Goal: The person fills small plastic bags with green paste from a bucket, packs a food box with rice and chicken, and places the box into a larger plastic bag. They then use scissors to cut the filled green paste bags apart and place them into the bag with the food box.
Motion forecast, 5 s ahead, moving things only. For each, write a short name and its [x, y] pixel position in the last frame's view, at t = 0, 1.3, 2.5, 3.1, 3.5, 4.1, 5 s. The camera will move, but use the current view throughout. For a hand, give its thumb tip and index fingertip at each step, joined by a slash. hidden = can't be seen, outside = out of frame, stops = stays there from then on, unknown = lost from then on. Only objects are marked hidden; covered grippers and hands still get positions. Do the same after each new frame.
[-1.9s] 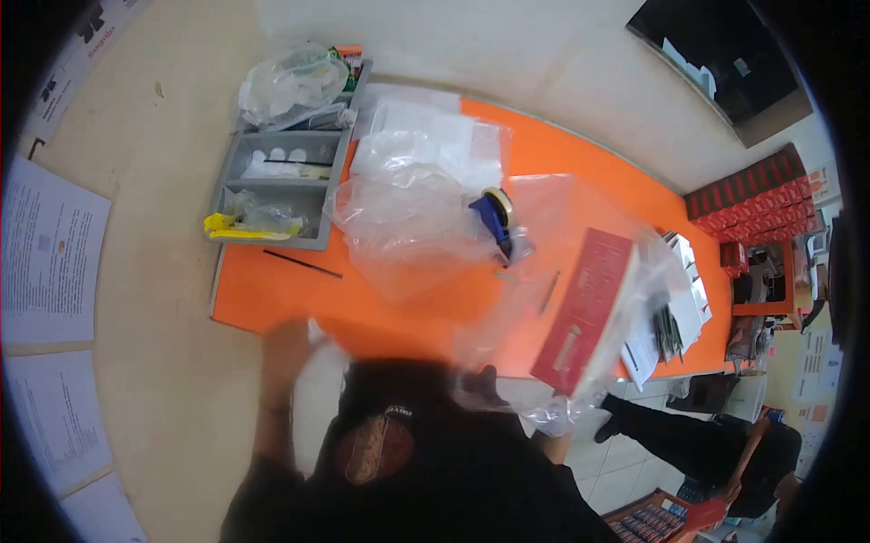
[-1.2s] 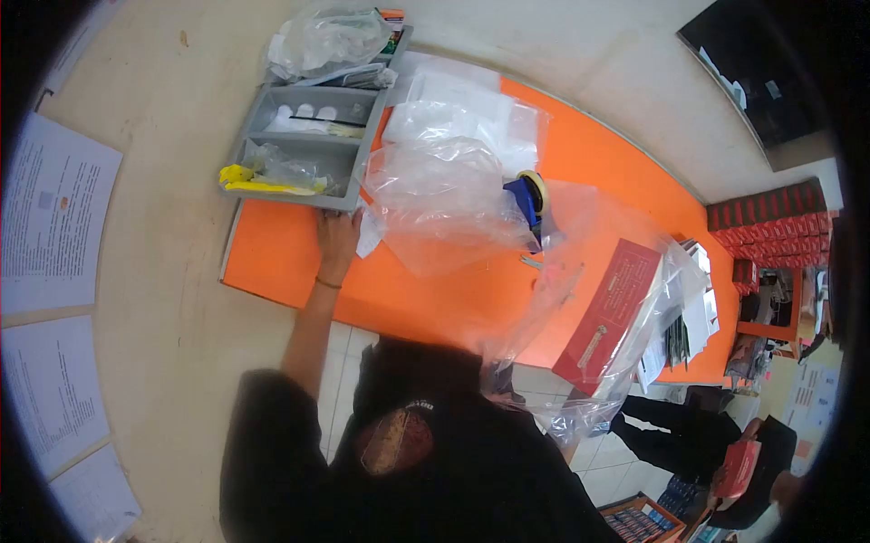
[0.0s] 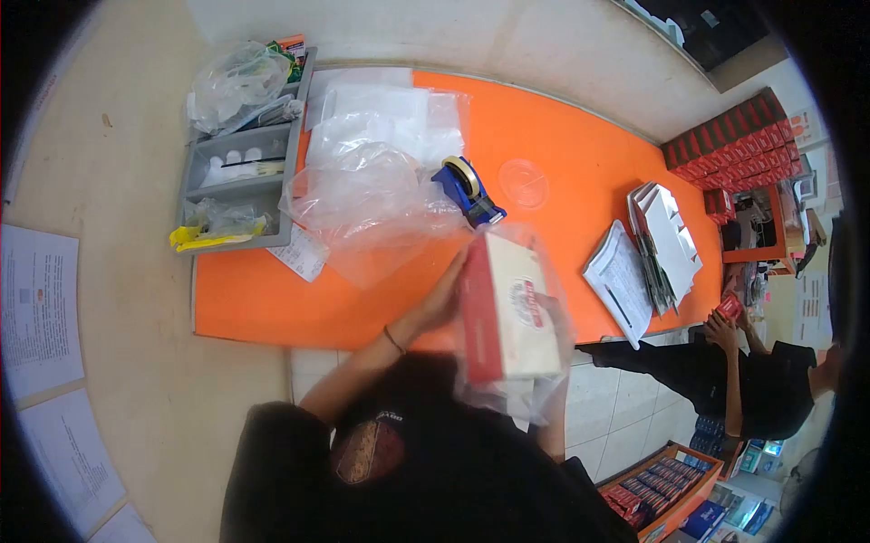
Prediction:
red and cream food box: [508, 310] [460, 291] [420, 296] [387, 273] [391, 288] stops
large clear plastic bag: [511, 323] [500, 311] [445, 303] [417, 275] [415, 280] [385, 283] [370, 294]
left hand: [467, 250]/[494, 250] [457, 298]/[468, 266] [446, 327]/[472, 282] [435, 319]/[435, 260] [412, 311]/[412, 263] [222, 209]/[209, 200] [319, 293]/[283, 263]
right hand: [547, 303]/[530, 290] [604, 318]/[594, 295] [485, 321]/[475, 319] [498, 308]/[495, 319] [511, 304]/[519, 294] [509, 261]/[504, 253] [432, 301]/[411, 298]

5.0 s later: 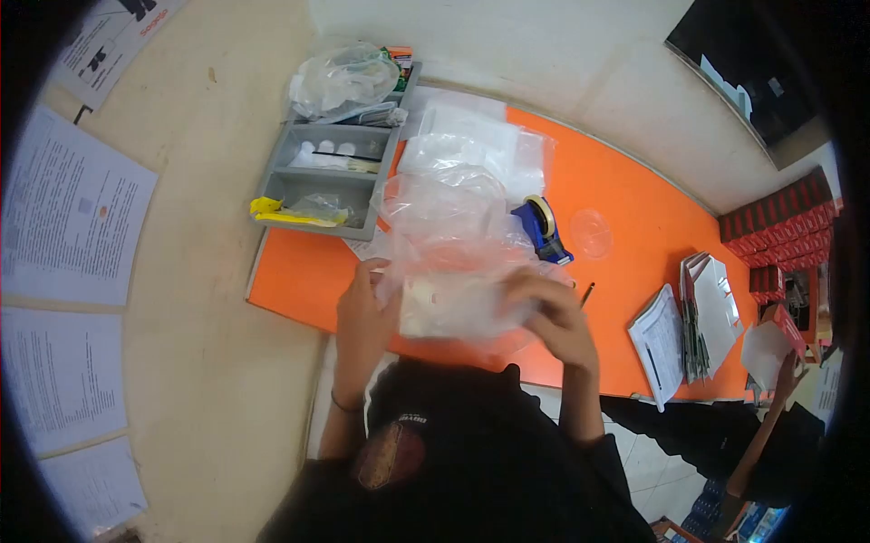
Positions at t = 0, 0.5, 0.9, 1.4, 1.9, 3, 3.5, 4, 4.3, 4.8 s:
red and cream food box: [446, 305] [446, 305] [446, 305] [446, 305] [446, 305] [440, 320] [440, 302] [467, 326] [494, 219] [485, 245]
large clear plastic bag: [459, 299] [435, 310] [441, 316] [442, 315] [450, 306] [457, 331] [456, 323] [529, 374] [540, 245] [527, 291]
left hand: [405, 290]/[378, 254] [364, 314]/[341, 277] [364, 318]/[335, 275] [369, 305]/[337, 266] [396, 301]/[373, 260] [444, 349]/[442, 311] [473, 338]/[461, 299] [554, 347]/[567, 335] [531, 251]/[550, 244] [505, 314]/[518, 305]
right hand: [517, 315]/[503, 307] [400, 312]/[390, 297] [427, 324]/[422, 303] [515, 313]/[514, 288] [491, 310]/[488, 277] [435, 341]/[440, 309] [450, 382]/[440, 353] [548, 295]/[553, 258] [547, 287]/[516, 274] [572, 296]/[539, 287]

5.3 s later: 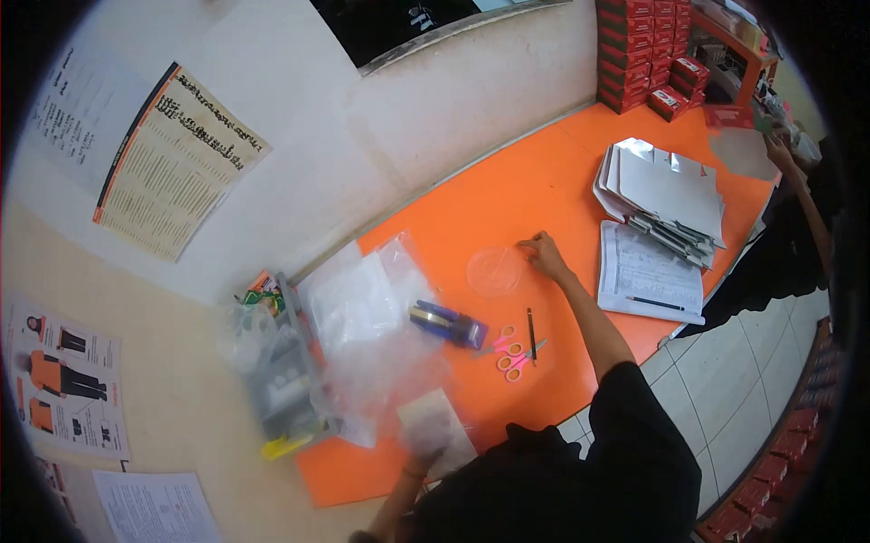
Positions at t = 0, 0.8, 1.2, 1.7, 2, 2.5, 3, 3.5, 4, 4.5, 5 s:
large clear plastic bag: [432, 432] [434, 433] [437, 446] [422, 447] [415, 437] [417, 437] [419, 443] stops
round clear plastic lid: [495, 271] [459, 273] stops
left hand: [444, 430]/[444, 423] [446, 441]/[444, 435] [443, 447]/[439, 441] [430, 442]/[423, 433] [424, 441]/[412, 435] [413, 437]/[422, 433] [412, 442]/[418, 436] [412, 441]/[417, 434] [411, 440]/[416, 436] [411, 440]/[417, 435] [426, 445]/[424, 440]
right hand: [526, 253]/[518, 239] [477, 270]/[468, 266] [546, 268]/[541, 260] [434, 431]/[423, 419] [432, 433]/[417, 420] [430, 447]/[417, 441] [422, 443]/[418, 428] [424, 444]/[419, 425] [424, 442]/[419, 424] [423, 442]/[418, 425] [423, 437]/[423, 438]

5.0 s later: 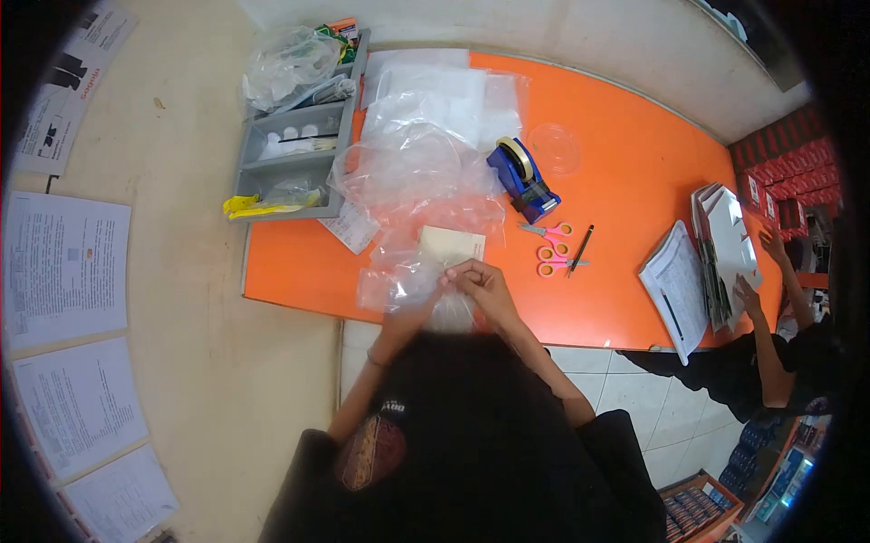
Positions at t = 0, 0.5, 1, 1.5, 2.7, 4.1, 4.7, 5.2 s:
red and cream food box: [449, 274] [449, 274] [449, 274] [439, 278] [634, 204] stops
large clear plastic bag: [431, 281] [433, 279] [432, 279] [425, 272] [634, 193] stops
white paper receipt: [351, 227] [351, 227] [351, 227] [352, 231] [438, 302] [455, 301] stops
strip of clear tape: hidden hidden hidden hidden hidden [536, 212] [537, 291] [496, 278]
left hand: [443, 285]/[440, 278] [456, 280]/[448, 269] [443, 286]/[439, 276] [364, 246]/[330, 217] [442, 318]/[437, 278] [536, 229]/[515, 175] [533, 233]/[530, 233] [456, 234]/[454, 227]
right hand: [452, 274]/[449, 276] [464, 270]/[467, 270] [455, 271]/[457, 271] [425, 281]/[422, 270] [460, 291]/[453, 265] [534, 207]/[534, 211] [547, 345]/[540, 352] [542, 311]/[541, 323]

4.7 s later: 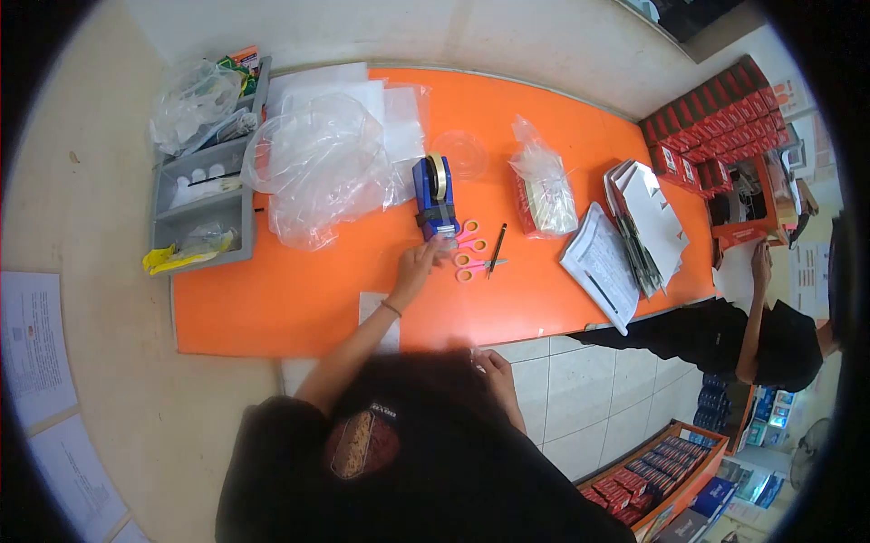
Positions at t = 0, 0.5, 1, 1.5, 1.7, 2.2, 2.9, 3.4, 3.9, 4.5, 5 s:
red and cream food box: [544, 194] [544, 194] [544, 194] [544, 194] [546, 195] [534, 160] [501, 86] [501, 86] hidden hidden hidden
large clear plastic bag: [542, 185] [542, 185] [542, 185] [542, 185] [541, 183] [525, 155] [501, 84] [501, 84] hidden hidden hidden
white paper receipt: [378, 320] [378, 320] [459, 302] [528, 205] [523, 203] [528, 178] [528, 96] [528, 96] hidden hidden hidden
strip of clear tape: [458, 299] [415, 294] [474, 295] [541, 222] [533, 211] hidden hidden hidden hidden hidden hidden
left hand: [445, 243]/[442, 243] [368, 259]/[365, 252] [426, 256]/[428, 258] [528, 167]/[530, 159] [533, 171]/[534, 164] [506, 146]/[506, 136] [728, 341]/[702, 345] [718, 539]/outside [743, 492]/[734, 501] [696, 386]/[694, 384] [667, 295]/[665, 290]
right hand: [479, 348]/[474, 356] [467, 317]/[468, 328] [508, 316]/[510, 322] [562, 247]/[558, 253] [546, 228]/[546, 238] [564, 172]/[565, 177] [561, 377]/[550, 391] [588, 478]/[583, 475] [606, 479]/[601, 478] [652, 454]/[648, 455] [695, 405]/[693, 404]

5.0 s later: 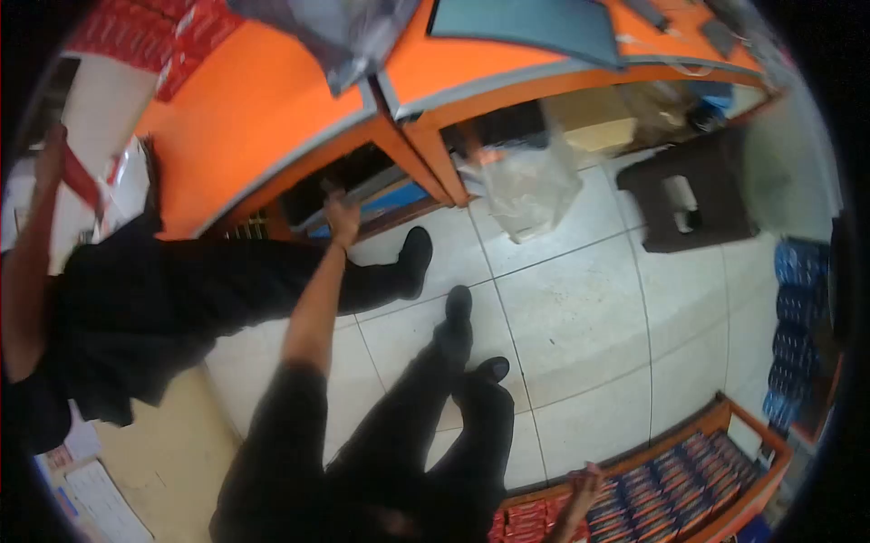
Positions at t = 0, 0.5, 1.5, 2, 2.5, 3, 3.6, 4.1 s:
crinkled bag of green paste: hidden hidden [470, 355] [470, 346] [508, 406] [675, 525] hidden hidden
smooth bag of green paste: hidden hidden hidden hidden [337, 222] [656, 480] hidden hidden
left hand: [354, 192]/[342, 185] [334, 160]/[318, 155] [358, 178]/[345, 182] [333, 159]/[318, 160] [311, 232]/[336, 227] [641, 494]/[640, 476] unknown
right hand: [590, 468]/[589, 462] [533, 386]/[531, 385] [483, 361]/[486, 345] [491, 347]/[485, 348] [537, 410]/[520, 398] [708, 490]/[699, 469] unknown

